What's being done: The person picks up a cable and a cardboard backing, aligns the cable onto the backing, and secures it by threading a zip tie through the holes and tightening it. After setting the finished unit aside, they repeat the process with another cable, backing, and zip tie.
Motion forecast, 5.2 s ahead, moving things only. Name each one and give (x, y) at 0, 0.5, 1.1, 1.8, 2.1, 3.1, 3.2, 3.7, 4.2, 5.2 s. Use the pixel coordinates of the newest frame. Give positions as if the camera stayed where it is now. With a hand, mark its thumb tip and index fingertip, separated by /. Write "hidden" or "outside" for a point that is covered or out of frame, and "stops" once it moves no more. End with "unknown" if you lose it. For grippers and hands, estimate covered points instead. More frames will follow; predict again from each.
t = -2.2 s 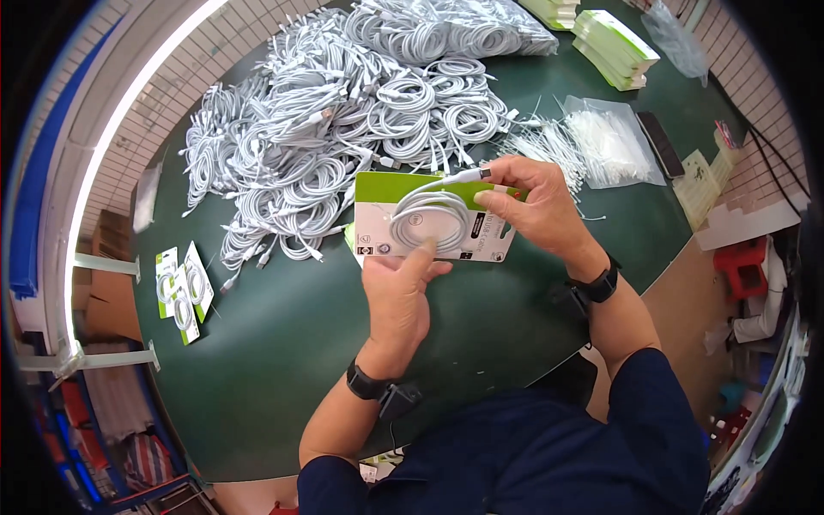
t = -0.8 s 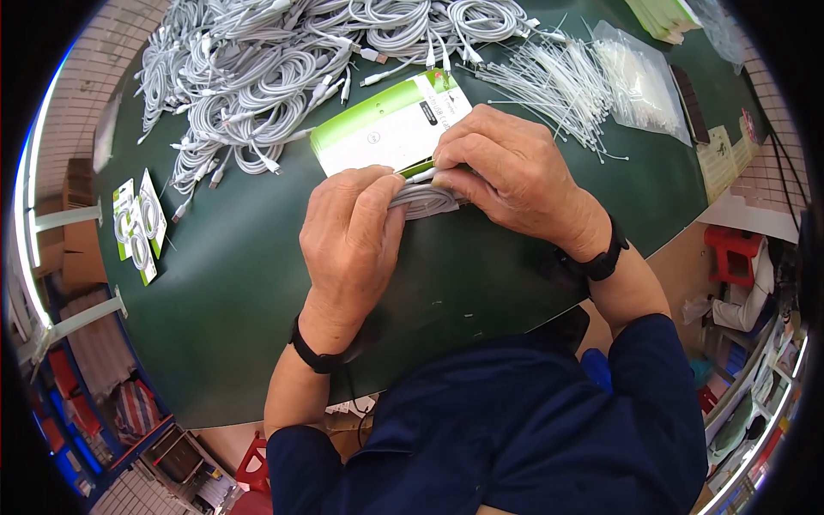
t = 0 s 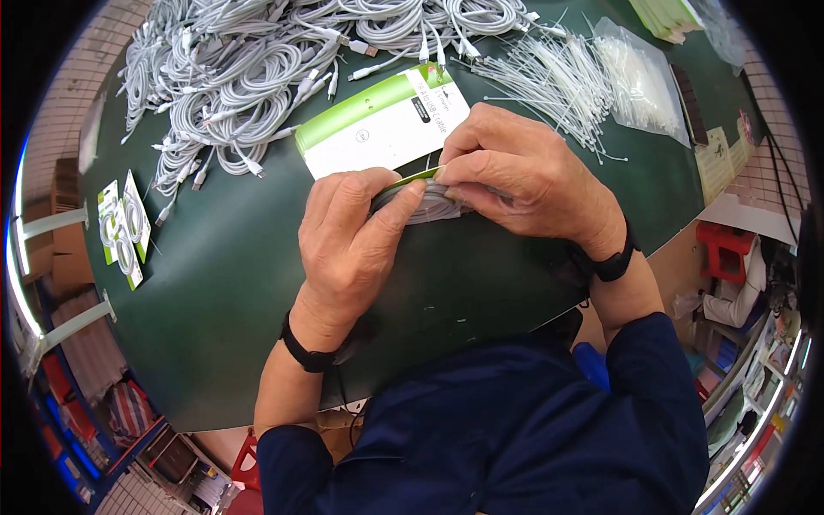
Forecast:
green and white cardboard backing: (420, 194) (422, 197) (442, 196) (455, 202) (466, 204) (472, 209) stops
coiled white USB cable: (425, 202) (427, 202) (433, 205) (446, 210) (454, 212) (459, 218) (460, 215) (459, 216) (458, 218) (464, 221)
white zip tie: hidden hidden hidden hidden (528, 76) (465, 125) (453, 128) (438, 155) (435, 169) (474, 223)
left hand: (397, 207)/(410, 186) (400, 201)/(400, 193) (404, 205)/(405, 200) (414, 213)/(417, 206) (421, 221)/(429, 211) (428, 222)/(436, 212) (428, 220)/(436, 212) (424, 221)/(431, 214) (424, 220)/(430, 215) (438, 218)/(438, 223)
right hand: (461, 184)/(453, 175) (467, 188)/(471, 186) (516, 99)/(512, 78) (527, 85)/(525, 76) (522, 72)/(523, 70) (460, 89)/(456, 94) (450, 97)/(446, 102) (430, 130)/(432, 133) (428, 157)/(428, 156) (449, 191)/(441, 186)

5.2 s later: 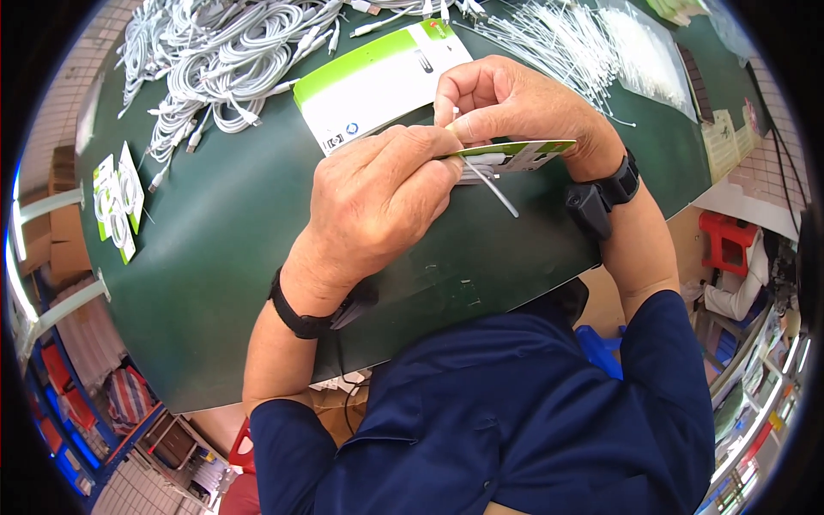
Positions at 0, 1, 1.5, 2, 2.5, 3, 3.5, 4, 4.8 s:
green and white cardboard backing: (479, 160) (457, 170) (458, 177) (461, 180) (462, 180) (452, 176) (451, 168) (440, 158) (438, 160)
coiled white USB cable: (469, 169) (439, 171) (442, 177) (446, 181) (448, 180) (441, 178) (436, 168) (424, 161) (423, 163)
white zip tie: (479, 174) (422, 105) (417, 118) (418, 120) (418, 109) (444, 158) (427, 139) (434, 133) (427, 132)
left hand: (440, 167)/(441, 168) (416, 150)/(416, 130) (422, 157)/(423, 140) (423, 159)/(426, 142) (425, 158)/(428, 142) (414, 153)/(420, 131) (408, 148)/(426, 117) (395, 142)/(416, 111) (394, 143)/(417, 110)
right hand: (452, 139)/(444, 136) (436, 121)/(430, 96) (414, 110)/(421, 96) (405, 102)/(426, 93) (417, 107)/(409, 88) (446, 150)/(420, 140) (459, 144)/(438, 137) (455, 143)/(466, 150) (446, 143)/(461, 148)

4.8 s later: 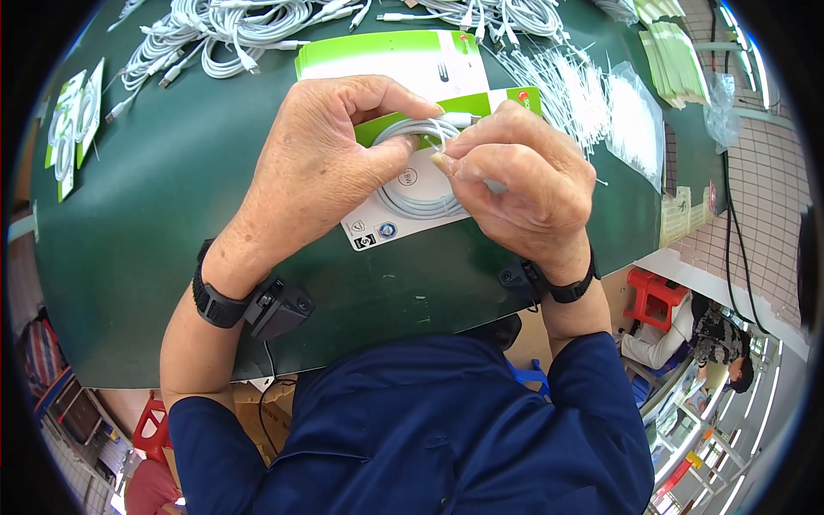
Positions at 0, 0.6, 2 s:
green and white cardboard backing: (438, 170) (435, 170) (467, 203)
coiled white USB cable: (421, 169) (419, 169) (437, 205)
white zip tie: (440, 139) (426, 135) (447, 167)
left hand: (398, 139)/(433, 113) (399, 142)/(425, 118) (408, 176)/(452, 151)
right hand: (452, 155)/(474, 166) (470, 133)/(475, 121) (449, 155)/(442, 120)

